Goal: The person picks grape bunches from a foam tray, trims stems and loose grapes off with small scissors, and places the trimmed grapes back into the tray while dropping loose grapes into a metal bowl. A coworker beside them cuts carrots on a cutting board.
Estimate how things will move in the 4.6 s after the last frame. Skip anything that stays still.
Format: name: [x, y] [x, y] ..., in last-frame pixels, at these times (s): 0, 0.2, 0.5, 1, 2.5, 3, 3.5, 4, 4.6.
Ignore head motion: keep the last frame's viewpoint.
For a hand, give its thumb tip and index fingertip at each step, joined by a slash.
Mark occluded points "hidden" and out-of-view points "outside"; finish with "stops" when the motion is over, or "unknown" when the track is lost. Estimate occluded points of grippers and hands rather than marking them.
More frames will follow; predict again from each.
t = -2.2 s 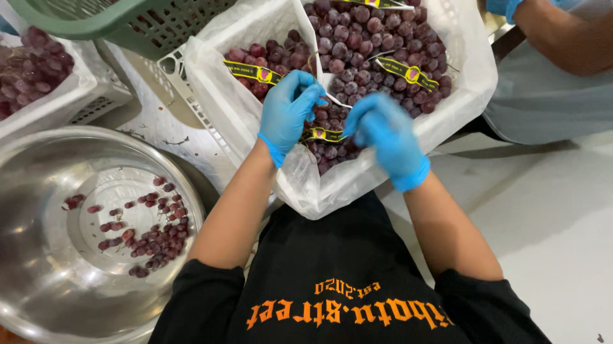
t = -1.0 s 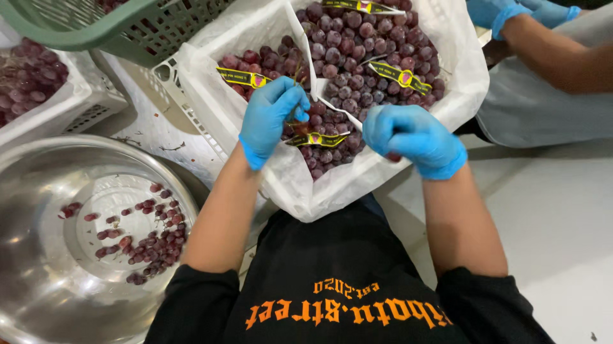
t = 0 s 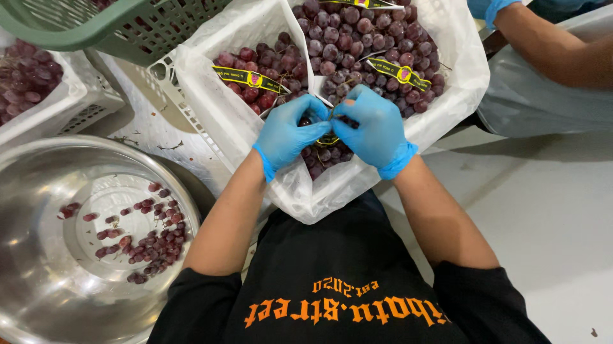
small red grape sprig: [324, 118] [329, 120] [311, 103] [319, 109] hidden hidden hidden hidden hidden
left hand: [329, 127]/[326, 118] [330, 131]/[327, 124] [313, 109]/[312, 101] [321, 108]/[321, 104] [292, 96]/[287, 56] [190, 68]/outside [316, 158]/[355, 104] [330, 283]/[370, 190] [293, 159]/[295, 125]
right hand: [335, 123]/[337, 115] [337, 126]/[344, 125] [341, 139]/[348, 138] [345, 110]/[338, 100] outside [327, 60]/[325, 14] [307, 164]/[308, 103] [341, 254]/[330, 163] [328, 146]/[319, 123]

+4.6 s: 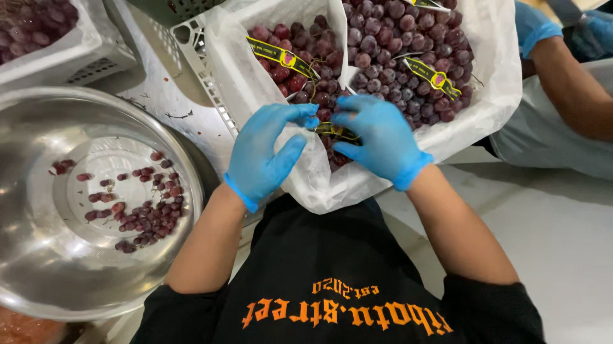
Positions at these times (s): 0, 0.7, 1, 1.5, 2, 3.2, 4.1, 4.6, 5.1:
long-stemmed red grape sprig: hidden [454, 51] [386, 31] [348, 34] [396, 121] [393, 121] [368, 79] [387, 104] [397, 114]
left hand: [310, 148]/[316, 113] [379, 112]/[388, 53] [397, 51]/[406, 61] [361, 39]/[388, 46] [391, 131]/[414, 99] [388, 117]/[386, 118] [388, 89]/[390, 88] [388, 123]/[402, 96] [384, 119]/[393, 99]
right hand: [343, 141]/[339, 115] [523, 16]/outside [542, 28]/[568, 5] [382, 132]/[388, 118] [409, 122]/[412, 104] [389, 125]/[392, 120] [402, 115]/[407, 90] [397, 116]/[401, 106] [387, 120]/[393, 112]

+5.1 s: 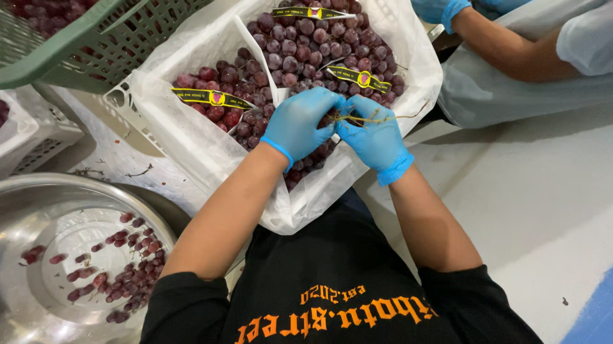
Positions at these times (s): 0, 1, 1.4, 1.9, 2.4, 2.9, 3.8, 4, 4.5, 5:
long-stemmed red grape sprig: [345, 118] [341, 122] [337, 118] [315, 94] [312, 97] [323, 101] [330, 103] [331, 107] [330, 100] [329, 102]
left hand: [334, 125]/[336, 105] [336, 133]/[340, 124] [329, 129]/[334, 119] [318, 103]/[315, 105] [322, 98]/[315, 100] [324, 112]/[315, 108] [333, 121]/[331, 107] [334, 129]/[338, 106] [330, 116]/[326, 94] [332, 117]/[330, 95]
right hand: [339, 125]/[342, 116] [342, 129]/[337, 127] [333, 126]/[327, 118] [343, 104]/[337, 104] [326, 110]/[333, 97] [326, 113]/[337, 115] [333, 132]/[336, 121] [340, 119]/[343, 116] [335, 113]/[339, 112] [339, 110]/[340, 106]

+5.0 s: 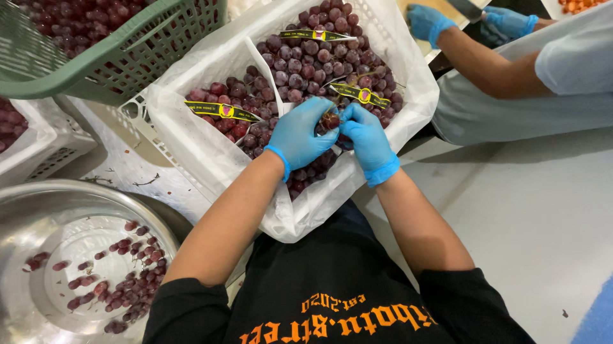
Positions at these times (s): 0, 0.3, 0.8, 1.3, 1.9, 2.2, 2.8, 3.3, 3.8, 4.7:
long-stemmed red grape sprig: [331, 118] [332, 122] [339, 132] [321, 102] [306, 87] [326, 101] [325, 107] [338, 119] [324, 104] [283, 72]
left hand: [334, 131]/[333, 111] [336, 139]/[334, 123] [337, 145]/[341, 133] [326, 104]/[326, 102] [319, 99]/[322, 89] [331, 117]/[325, 103] [333, 116]/[326, 109] [329, 132]/[326, 126] [321, 109]/[317, 103] [309, 65]/[313, 69]
right hand: [341, 126]/[341, 122] [341, 137]/[336, 127] [337, 141]/[328, 135] [320, 129]/[320, 123] [350, 101]/[347, 98] [330, 119]/[333, 96] [335, 120]/[338, 111] [337, 135]/[337, 131] [327, 130]/[326, 133] unknown

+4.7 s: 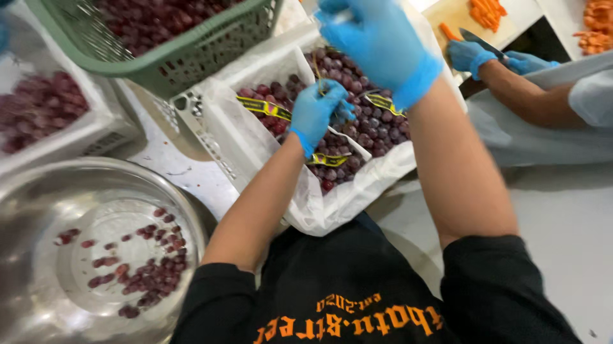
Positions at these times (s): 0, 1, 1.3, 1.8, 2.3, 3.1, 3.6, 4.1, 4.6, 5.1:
long-stemmed red grape sprig: [320, 84] [315, 89] [303, 84] [327, 96] [343, 89] [361, 120] [325, 88] [197, 125] [240, 191] [240, 191]
yellow and black grape label: [331, 163] [331, 163] [331, 163] [331, 163] [331, 163] [331, 163] [331, 163] [331, 163] [316, 168] [349, 142]
left hand: [345, 80]/[348, 84] [334, 83]/[342, 85] [321, 79]/[326, 83] [326, 82]/[349, 94] [352, 105]/[353, 106] [371, 131]/[366, 132] [333, 95]/[331, 95] [208, 141]/[211, 148] [260, 218]/[238, 209] [300, 178]/[303, 153]

